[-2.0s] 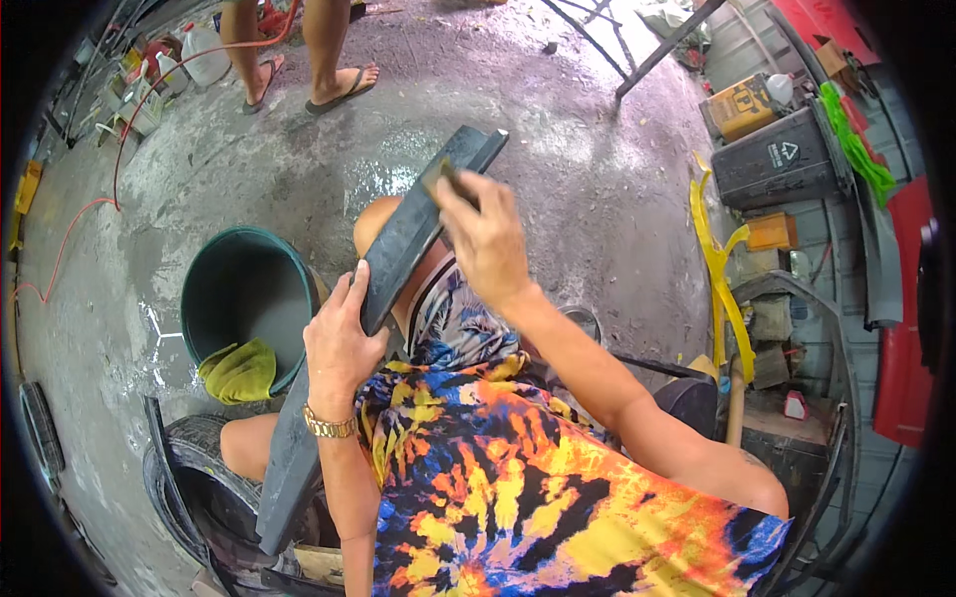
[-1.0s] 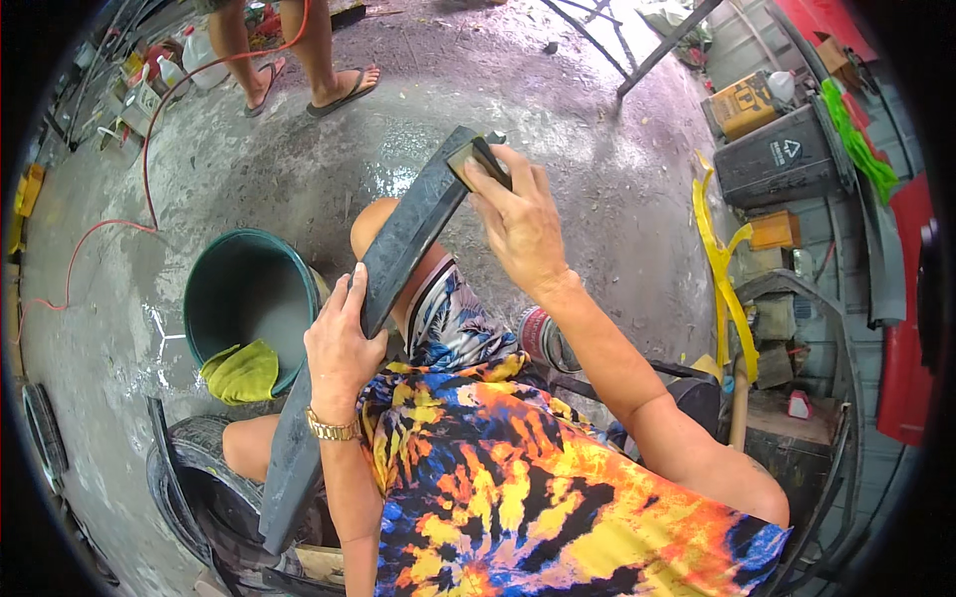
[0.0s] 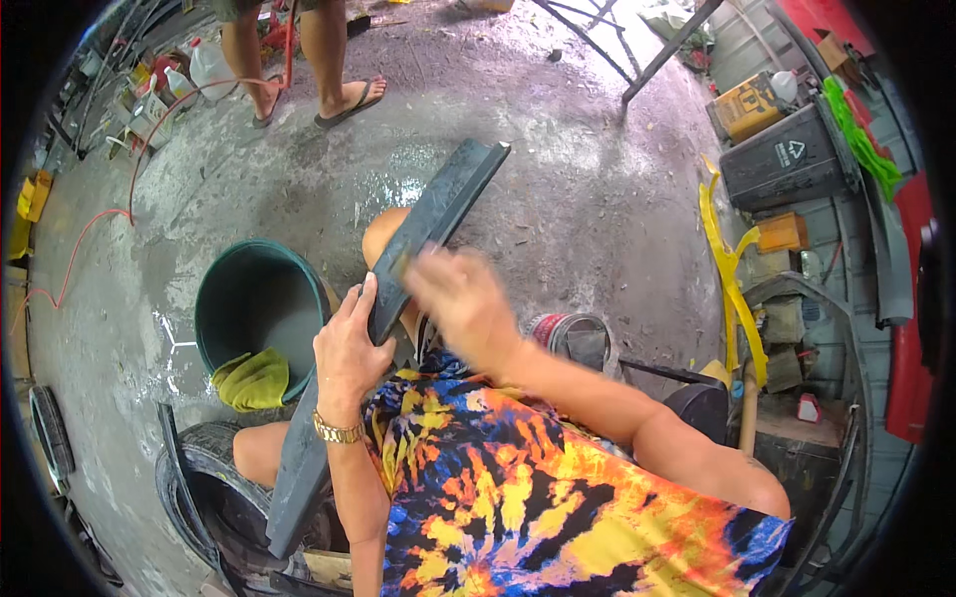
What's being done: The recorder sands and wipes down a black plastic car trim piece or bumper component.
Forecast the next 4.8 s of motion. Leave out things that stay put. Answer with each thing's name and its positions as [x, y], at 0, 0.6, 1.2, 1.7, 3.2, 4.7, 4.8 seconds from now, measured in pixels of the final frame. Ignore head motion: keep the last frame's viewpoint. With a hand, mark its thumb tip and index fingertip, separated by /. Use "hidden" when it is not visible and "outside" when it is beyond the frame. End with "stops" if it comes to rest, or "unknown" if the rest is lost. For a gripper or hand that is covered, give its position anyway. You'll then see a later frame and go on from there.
long black plastic car trim piece: [373, 313] [377, 308] [361, 299] [334, 368] [358, 328] [366, 327] [371, 300]
brown sanding block: [409, 269] [408, 292] [604, 254] [580, 347] stops
left hand: [382, 338]/[368, 271] [382, 338]/[370, 273] [359, 334]/[356, 272] [366, 343]/[339, 276] [360, 354]/[358, 295] [377, 346]/[366, 288] [378, 339]/[363, 292]
right hand: [437, 296]/[416, 270] [440, 296]/[423, 271] [594, 267]/[601, 247] [555, 272]/[561, 245] [510, 267]/[507, 270] [386, 380]/[350, 350] [341, 369]/[307, 335]

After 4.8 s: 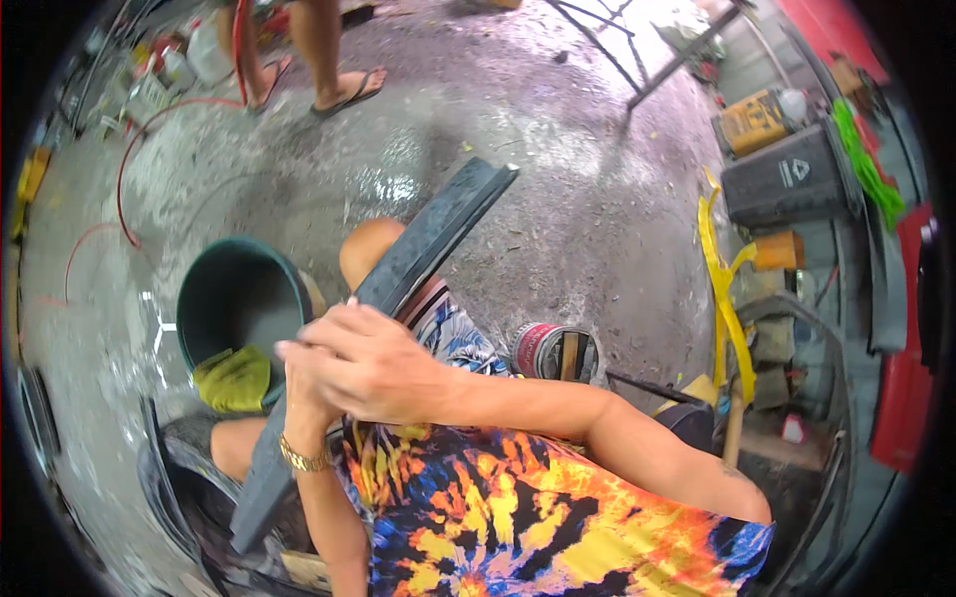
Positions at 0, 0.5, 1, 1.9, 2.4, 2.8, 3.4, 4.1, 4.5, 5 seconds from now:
long black plastic car trim piece: [356, 310] [341, 325] [340, 334] [355, 349] [355, 356] [329, 333] [358, 363] [361, 348] [360, 341] [390, 343]
black sanding pad: hidden hidden hidden hidden hidden hidden hidden hidden [594, 323] [562, 284]
left hand: [362, 351]/[347, 302] [349, 369]/[342, 302] [351, 374]/[339, 312] [366, 407]/[327, 373] [361, 427]/[330, 400] [358, 420]/[335, 392] [387, 416]/[384, 400] [428, 374]/[411, 330] [371, 403]/[339, 342] [407, 354]/[380, 288]
right hand: [321, 385]/[287, 350] [381, 225]/[377, 178] [506, 220]/[509, 206] [472, 214]/[461, 226] [425, 280]/[436, 251] [582, 270]/[584, 263] [568, 349]/[588, 344] [564, 365]/[574, 357] [591, 310]/[595, 311] [554, 295]/[552, 279]

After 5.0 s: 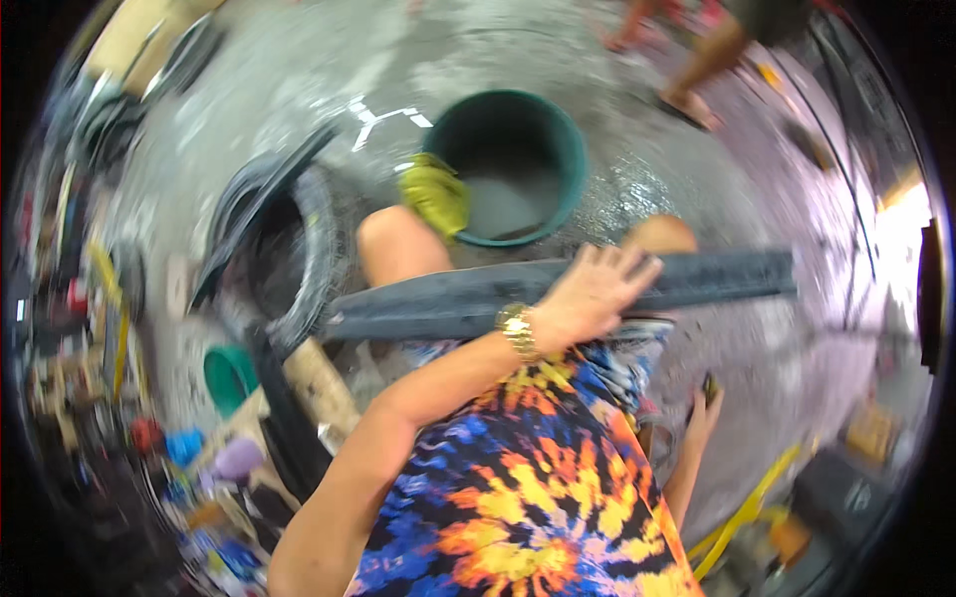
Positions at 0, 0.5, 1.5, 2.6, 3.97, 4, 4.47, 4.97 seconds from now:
long black plastic car trim piece: [560, 296] [544, 292] [621, 373] stops
black sanding pad: [710, 390] [687, 411] [650, 441] [668, 450] [654, 458] [654, 458] [654, 458] hidden
left hand: [615, 320]/[659, 265] [620, 352]/[624, 315] [508, 176]/[511, 157] [450, 206]/[436, 194] [475, 229]/[473, 217] [473, 229]/[471, 216] [493, 236]/[485, 235] [485, 245]/[479, 249]
right hand: [697, 390]/[705, 379] [674, 402]/[692, 379] [633, 444]/[675, 430] [662, 466]/[679, 461] [678, 463]/[683, 454] [682, 454]/[687, 444] [624, 341]/[625, 322] [524, 313]/[515, 290]

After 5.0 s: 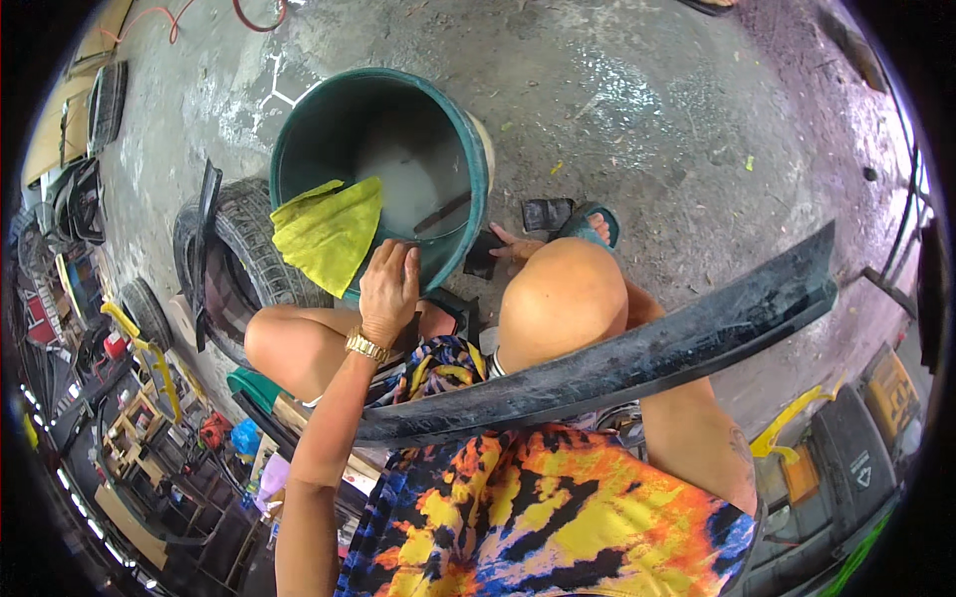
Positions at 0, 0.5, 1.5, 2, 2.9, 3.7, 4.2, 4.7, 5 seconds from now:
black sandpaper square: [482, 254] [497, 237] [620, 257] hidden hidden hidden hidden hidden hidden
worn black sandpaper square: [547, 213] [547, 213] [547, 213] [547, 213] [547, 213] [563, 220] [564, 196] [711, 312] [710, 357]
left hand: [413, 252]/[411, 252] [414, 252]/[414, 248] [398, 160]/[392, 162] [434, 184]/[425, 185] [432, 221]/[431, 219] [439, 218]/[435, 219] [441, 214]/[437, 216] [456, 181]/[445, 176] [421, 185]/[430, 191]
right hand: [502, 263]/[491, 236] [520, 252]/[504, 228] [639, 264]/[642, 250] [615, 245]/[621, 228] [583, 221]/[582, 199] [579, 218]/[575, 198] [600, 193]/[602, 191] [707, 281]/[705, 273] [709, 308]/[708, 301]

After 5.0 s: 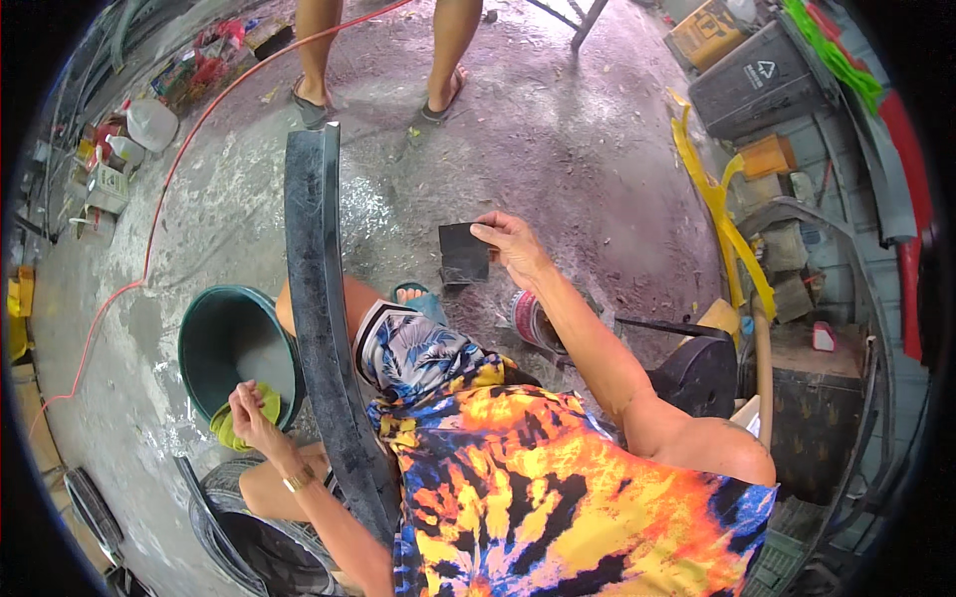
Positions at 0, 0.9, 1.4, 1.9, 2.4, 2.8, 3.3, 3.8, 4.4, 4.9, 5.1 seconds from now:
long black plastic car trim piece: [321, 351] [321, 351] [321, 351] [321, 351] [321, 351] [326, 348] [353, 380] [307, 384] [299, 347] stops
worn black sandpaper square: [463, 246] [450, 264] [453, 260] [418, 275] [443, 285] [415, 298] [443, 291] [417, 263] [458, 210] [409, 203] [410, 194]
left hand: [245, 389]/[258, 389] [437, 467]/[444, 437] [410, 514]/[403, 537] unknown
right hand: [472, 227]/[471, 224] [471, 240]/[471, 242] [472, 233]/[456, 238] [440, 247]/[428, 250] [460, 233]/[444, 243] [436, 247]/[426, 255] [458, 212]/[445, 218] [454, 228]/[455, 219] [441, 233]/[443, 206] [395, 230]/[398, 205] [398, 225]/[401, 204]

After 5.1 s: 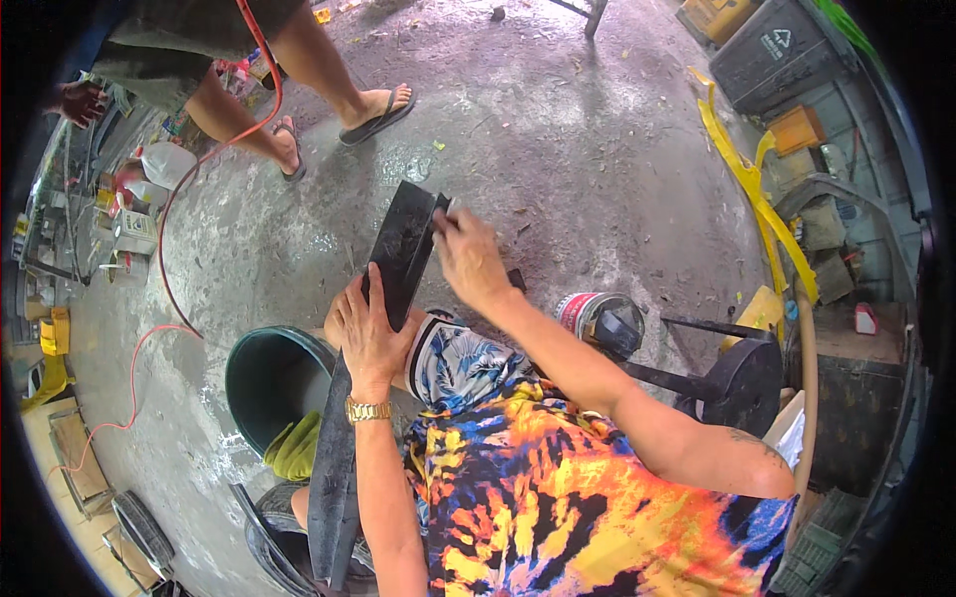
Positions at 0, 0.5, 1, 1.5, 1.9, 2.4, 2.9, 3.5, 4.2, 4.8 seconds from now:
worn black sandpaper square: [445, 221] [436, 241] [436, 240] [430, 244] [429, 246] [435, 228] [417, 262] [432, 220] stops
right hand: [437, 245]/[437, 224] [433, 249]/[433, 229] [435, 252]/[430, 227] [431, 256]/[428, 232] [432, 255]/[425, 228] [436, 244]/[427, 223] [425, 272]/[410, 251] [432, 248]/[424, 226] [433, 243]/[424, 219] [434, 256]/[423, 229]

